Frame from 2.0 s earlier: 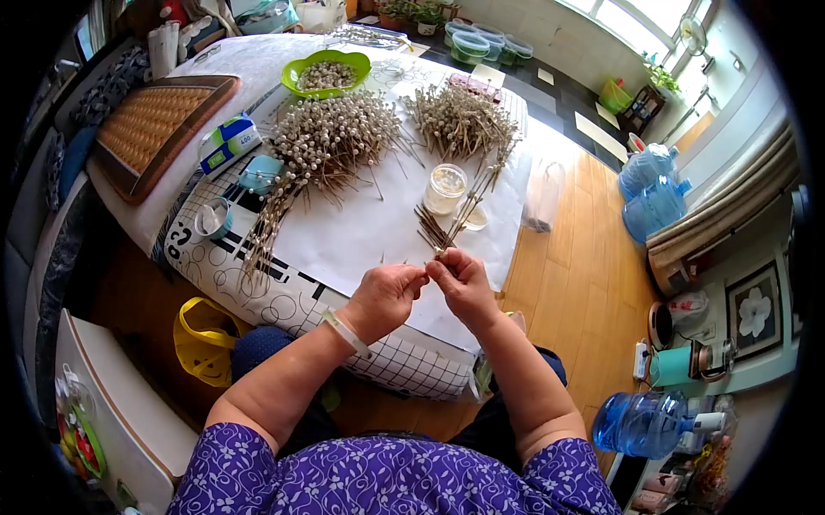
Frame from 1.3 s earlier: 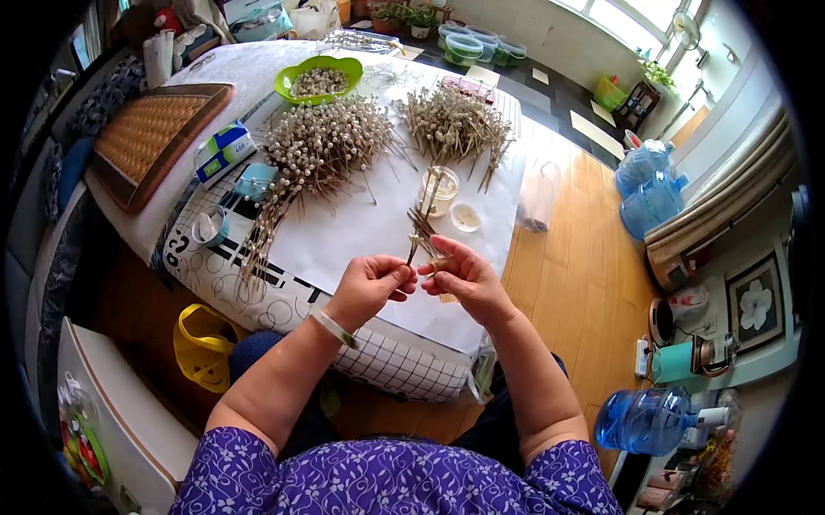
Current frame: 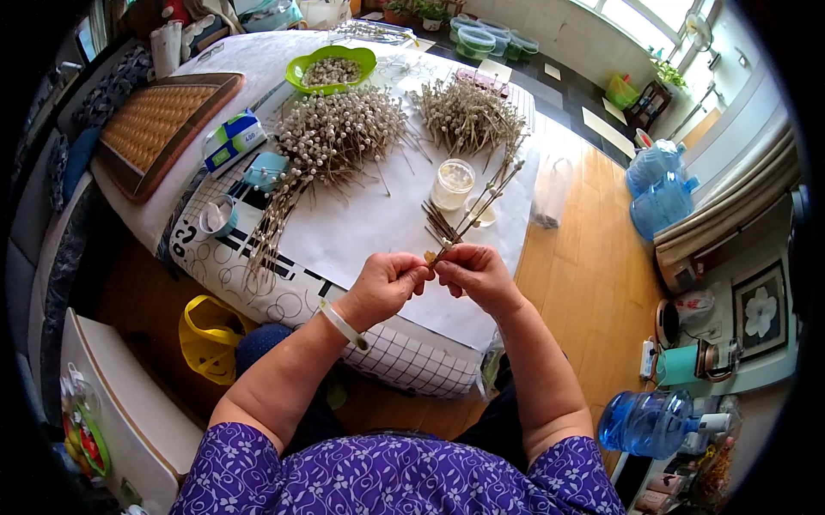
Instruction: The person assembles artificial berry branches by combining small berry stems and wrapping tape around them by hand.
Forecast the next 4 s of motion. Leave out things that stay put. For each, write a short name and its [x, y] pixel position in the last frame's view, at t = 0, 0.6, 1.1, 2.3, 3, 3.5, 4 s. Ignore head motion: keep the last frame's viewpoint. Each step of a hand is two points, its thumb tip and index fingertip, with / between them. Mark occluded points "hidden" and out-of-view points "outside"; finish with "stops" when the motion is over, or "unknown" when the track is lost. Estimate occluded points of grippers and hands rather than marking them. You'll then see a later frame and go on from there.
left hand: [425, 272]/[429, 279] [429, 273]/[434, 261] [427, 271]/[434, 263] [428, 273]/[430, 274] [428, 267]/[436, 274] [430, 271]/[433, 282] [431, 272]/[430, 279]

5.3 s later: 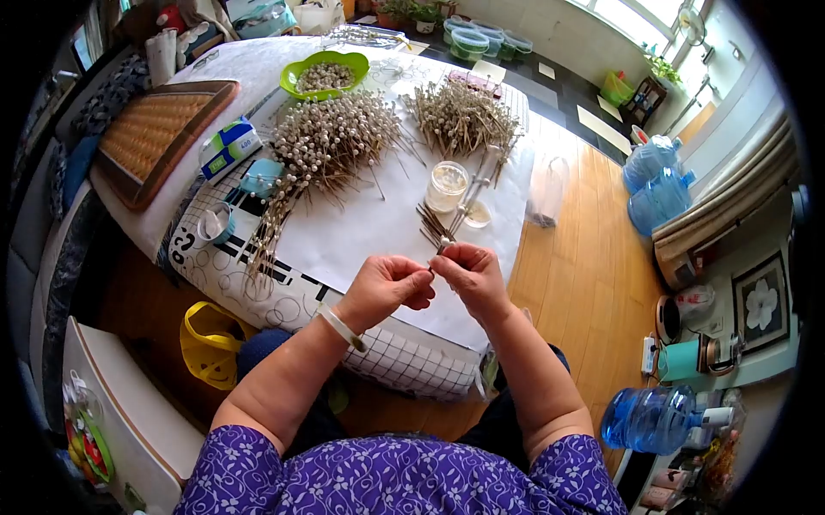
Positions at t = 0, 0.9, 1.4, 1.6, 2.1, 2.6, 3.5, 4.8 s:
white berry branch: [464, 206] [461, 205] [460, 209] [462, 208] [433, 213] [424, 202] [431, 203] [447, 225]
left hand: [429, 275]/[431, 281] [429, 273]/[437, 285] [430, 276]/[429, 284] [434, 280]/[431, 285] [427, 270]/[435, 266] [423, 261]/[428, 263] [424, 263]/[422, 264] [439, 290]/[438, 294]
right hand: [436, 260]/[438, 267] [437, 264]/[437, 270] [439, 266]/[439, 270] [439, 269]/[436, 273] [424, 281]/[428, 282] [418, 280]/[424, 278] [421, 276]/[426, 281] [450, 318]/[444, 270]

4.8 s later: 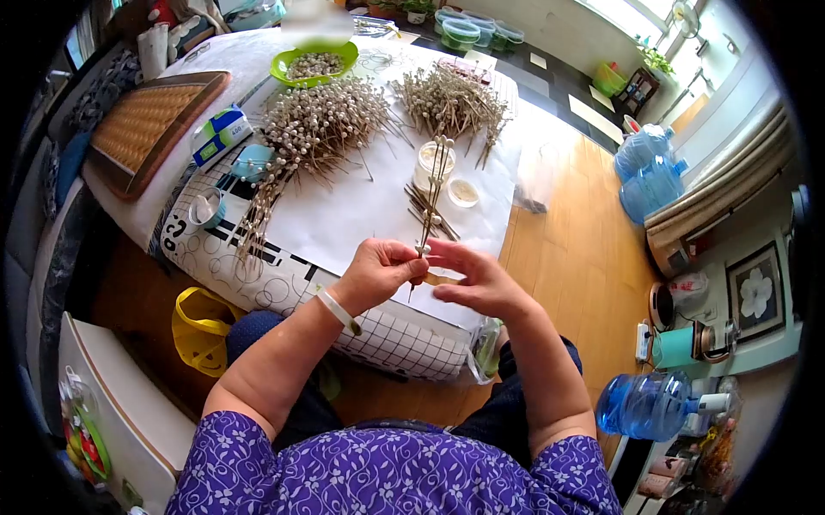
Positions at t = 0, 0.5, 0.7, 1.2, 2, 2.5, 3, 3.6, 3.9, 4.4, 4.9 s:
white berry branch: [433, 200] [413, 191] [410, 188] [416, 197] [409, 194] [394, 193] [421, 202] [423, 195] [461, 188] stops
left hand: [426, 264]/[425, 269] [414, 256]/[409, 258] [413, 251]/[406, 253] [416, 251]/[415, 253] [418, 257]/[415, 257] [415, 253]/[415, 262] [418, 257]/[421, 256] [407, 244]/[412, 251] [423, 260]/[428, 266] [431, 265]/[428, 269] [421, 248]/[427, 258]
right hand: [438, 292]/[431, 244] [406, 275]/[412, 276] [402, 268]/[406, 270] [408, 274]/[409, 273] [408, 274]/[408, 277] [409, 279]/[408, 284] [414, 266]/[413, 272] [438, 276]/[427, 270] [431, 244]/[427, 244] [424, 234]/[430, 241] [429, 232]/[433, 243]

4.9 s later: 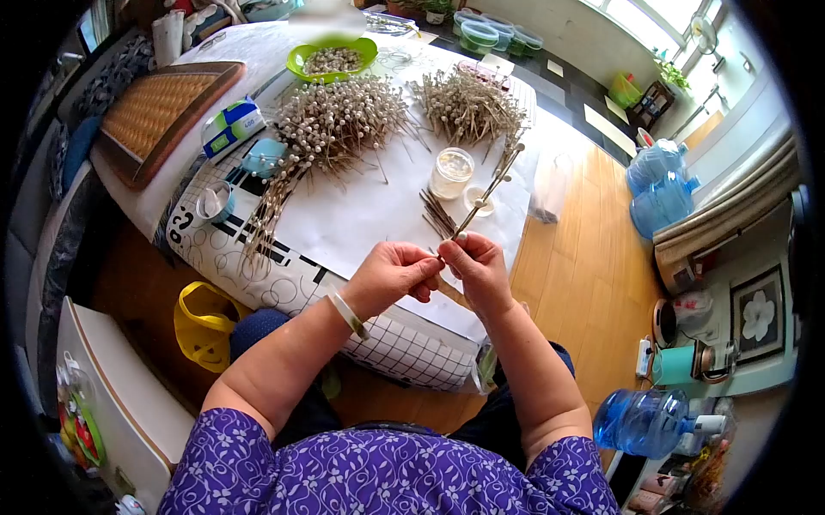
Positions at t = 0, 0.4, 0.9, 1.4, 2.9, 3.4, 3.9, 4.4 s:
white berry branch: [482, 200] [487, 198] [480, 195] [475, 193] [408, 167] [419, 168] [437, 196] [461, 246]
small white berry stem: hidden hidden hidden hidden hidden hidden [358, 174] [360, 214]
left hand: [437, 259]/[442, 270] [440, 273]/[443, 284] [437, 267]/[441, 274] [435, 267]/[438, 273] [363, 263]/[372, 273] [374, 264]/[383, 274] [384, 281]/[391, 292] [394, 322]/[397, 329]
right hand: [446, 244]/[449, 255] [449, 254]/[450, 264] [440, 256]/[438, 261] [440, 253]/[434, 254] [325, 129]/[339, 129] [341, 113]/[349, 115] [349, 185]/[355, 195] [339, 243]/[347, 240]

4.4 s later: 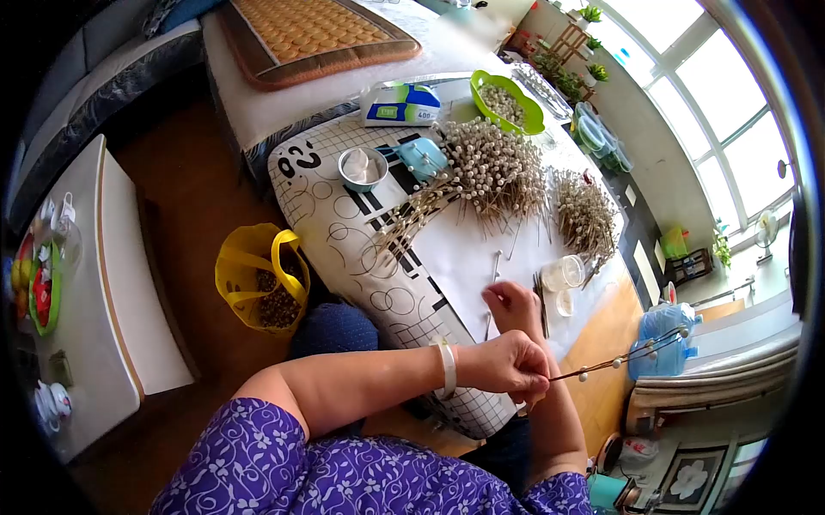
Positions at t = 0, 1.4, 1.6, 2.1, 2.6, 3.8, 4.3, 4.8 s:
white berry branch: [619, 359] [615, 366] [610, 370] [617, 353] [596, 345] [594, 376] [598, 363] [595, 366]
tan floral tape strip: hidden [510, 420] [513, 419] [519, 411] [524, 394] [535, 399] [538, 400] [531, 396]
small white berry stem: hidden hidden [488, 262] [577, 297] [580, 309] [596, 315] [591, 312] [578, 305]
left hand: [546, 387]/[540, 392] [542, 388]/[537, 392] [545, 390]/[540, 395] [539, 373]/[538, 374] [539, 360]/[542, 355] [544, 368]/[549, 364] [548, 372]/[554, 368] [540, 365]/[543, 363]
right hand: [486, 292]/[489, 291] [494, 318]/[493, 323] [490, 286]/[491, 289] [552, 331]/[549, 337] [550, 347]/[547, 346] [567, 345]/[563, 345] [560, 350]/[560, 351] [550, 344]/[549, 348]

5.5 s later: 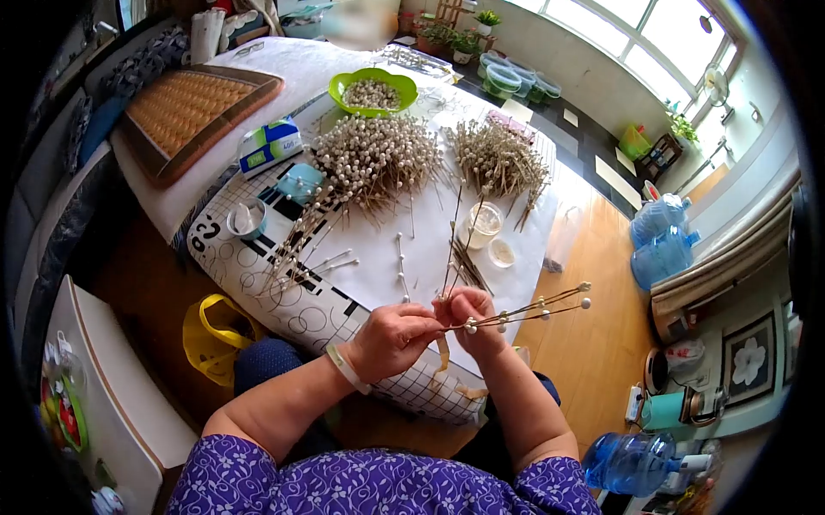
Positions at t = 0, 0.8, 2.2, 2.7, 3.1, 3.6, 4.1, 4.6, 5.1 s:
white berry branch: [518, 313] [515, 325] [538, 327] [540, 332] [538, 324] [536, 329] [510, 271] [497, 261] [510, 278]
tan floral tape strip: [442, 368] [445, 369] [465, 370] [465, 371] [464, 372] [464, 371] [457, 366] stops
small white berry stem: [455, 245] [453, 250] [488, 258] [494, 265] [496, 267] [529, 262] [495, 255] stops
small white berry stem: [401, 267] [414, 270] [463, 268] [477, 255] [480, 257] [521, 255] [485, 251] [489, 257] [493, 254]
left hand: [434, 335]/[440, 328] [432, 338]/[439, 332] [461, 332]/[466, 328] [462, 336]/[465, 333] [462, 337]/[464, 332] [462, 335]/[465, 333] [459, 309]/[461, 314] stops
right hand: [454, 295]/[441, 304] [437, 306]/[446, 302] [470, 307]/[472, 307] [468, 309]/[467, 313] [472, 310]/[468, 311] [494, 291]/[494, 294] [473, 304]/[475, 309] [477, 294]/[472, 293] [481, 292]/[477, 298]

